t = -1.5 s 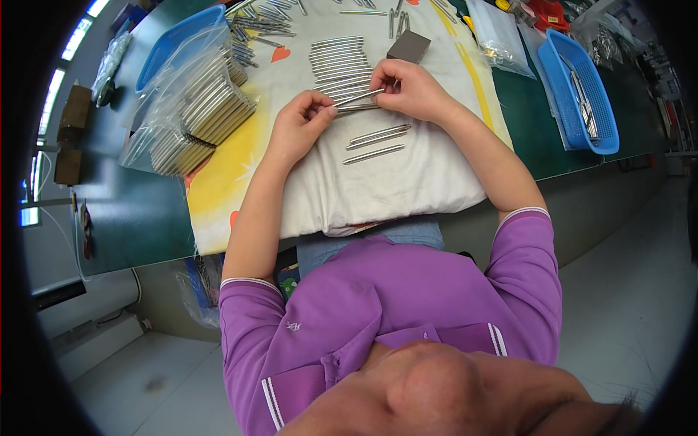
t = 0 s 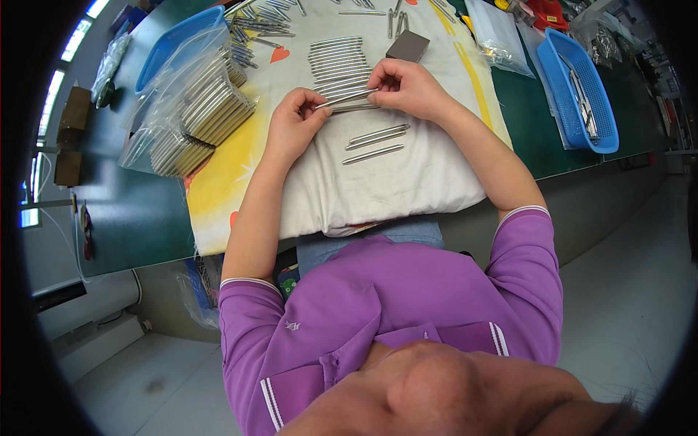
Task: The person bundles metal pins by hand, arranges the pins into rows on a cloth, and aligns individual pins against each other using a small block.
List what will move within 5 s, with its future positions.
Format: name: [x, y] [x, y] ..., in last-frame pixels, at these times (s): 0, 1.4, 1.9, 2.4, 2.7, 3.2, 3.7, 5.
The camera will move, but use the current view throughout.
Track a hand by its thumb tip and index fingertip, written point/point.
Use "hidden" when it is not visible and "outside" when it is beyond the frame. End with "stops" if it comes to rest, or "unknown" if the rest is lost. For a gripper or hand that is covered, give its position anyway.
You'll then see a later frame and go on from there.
silver metal pin: [380, 132] [380, 132] [380, 132] [370, 124] [356, 120] [352, 116] [353, 117] [329, 21]
left hand: [330, 112]/[323, 104] [328, 118]/[324, 111] [335, 126]/[326, 117] [338, 134]/[332, 124] [329, 132]/[323, 121] [323, 127]/[318, 121] [322, 121]/[319, 119] [302, 41]/[302, 31]
right hand: [371, 99]/[375, 89] [376, 108]/[377, 99] [395, 120]/[394, 114] [402, 113]/[399, 106] [387, 111]/[389, 106] [385, 108]/[388, 103] [385, 115]/[388, 110] [354, 23]/[351, 22]

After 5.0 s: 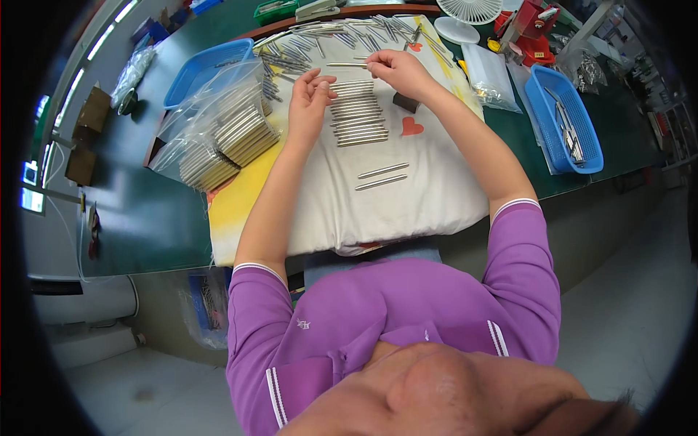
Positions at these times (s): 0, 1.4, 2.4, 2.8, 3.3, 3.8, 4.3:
silver metal pin: [347, 64] outside outside hidden hidden hidden hidden
left hand: [324, 81]/[324, 72] [326, 110]/[321, 95] [323, 112]/[315, 97] [325, 113]/[317, 98] [328, 110]/[320, 96] [323, 104]/[316, 91] [322, 104]/[313, 90]
right hand: [368, 67]/[365, 66] outside outside outside [382, 24]/[391, 15] [424, 106]/[420, 84] [430, 101]/[429, 84]

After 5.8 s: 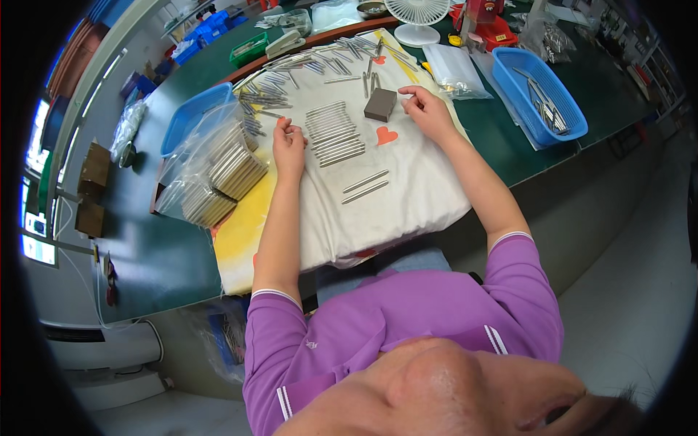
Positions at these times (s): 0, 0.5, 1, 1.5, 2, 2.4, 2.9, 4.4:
silver metal pin: [365, 182] [365, 182] [365, 182] [365, 182] [365, 182] [361, 182] [359, 175] [355, 172]
left hand: [298, 129]/[291, 119] [296, 130]/[290, 120] [294, 130]/[291, 122] [294, 130]/[290, 121] [296, 130]/[292, 122] [297, 130]/[294, 123] [302, 141]/[300, 140] [336, 183]/[329, 178]
right hand: [404, 104]/[401, 93] [402, 105]/[399, 94] [398, 111]/[393, 101] [394, 115]/[391, 104] [389, 134]/[385, 128] [384, 175]/[380, 170] [383, 162]/[382, 157] [380, 165]/[382, 159]

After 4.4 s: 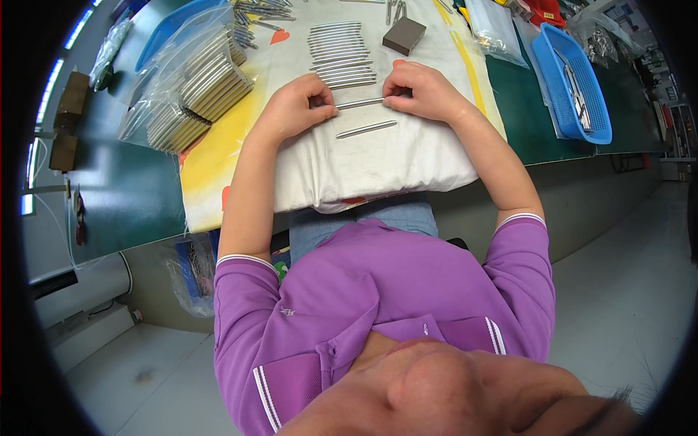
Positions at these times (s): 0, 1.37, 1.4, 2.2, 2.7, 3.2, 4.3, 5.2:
silver metal pin: [366, 129] [366, 129] [366, 129] [364, 126] [366, 114] [362, 104] [358, 115] [358, 115]
left hand: [332, 112]/[326, 105] [336, 118]/[330, 112] [336, 117]/[330, 112] [331, 107]/[324, 100] [341, 127]/[332, 114] [336, 114]/[327, 107] [336, 111]/[333, 101] [341, 102]/[340, 99]
right hand: [390, 101]/[393, 95] [391, 107]/[393, 101] [391, 106]/[393, 101] [392, 125]/[393, 114] [389, 110]/[400, 103] [389, 98]/[400, 93] [390, 97]/[392, 91] [392, 114]/[393, 107]

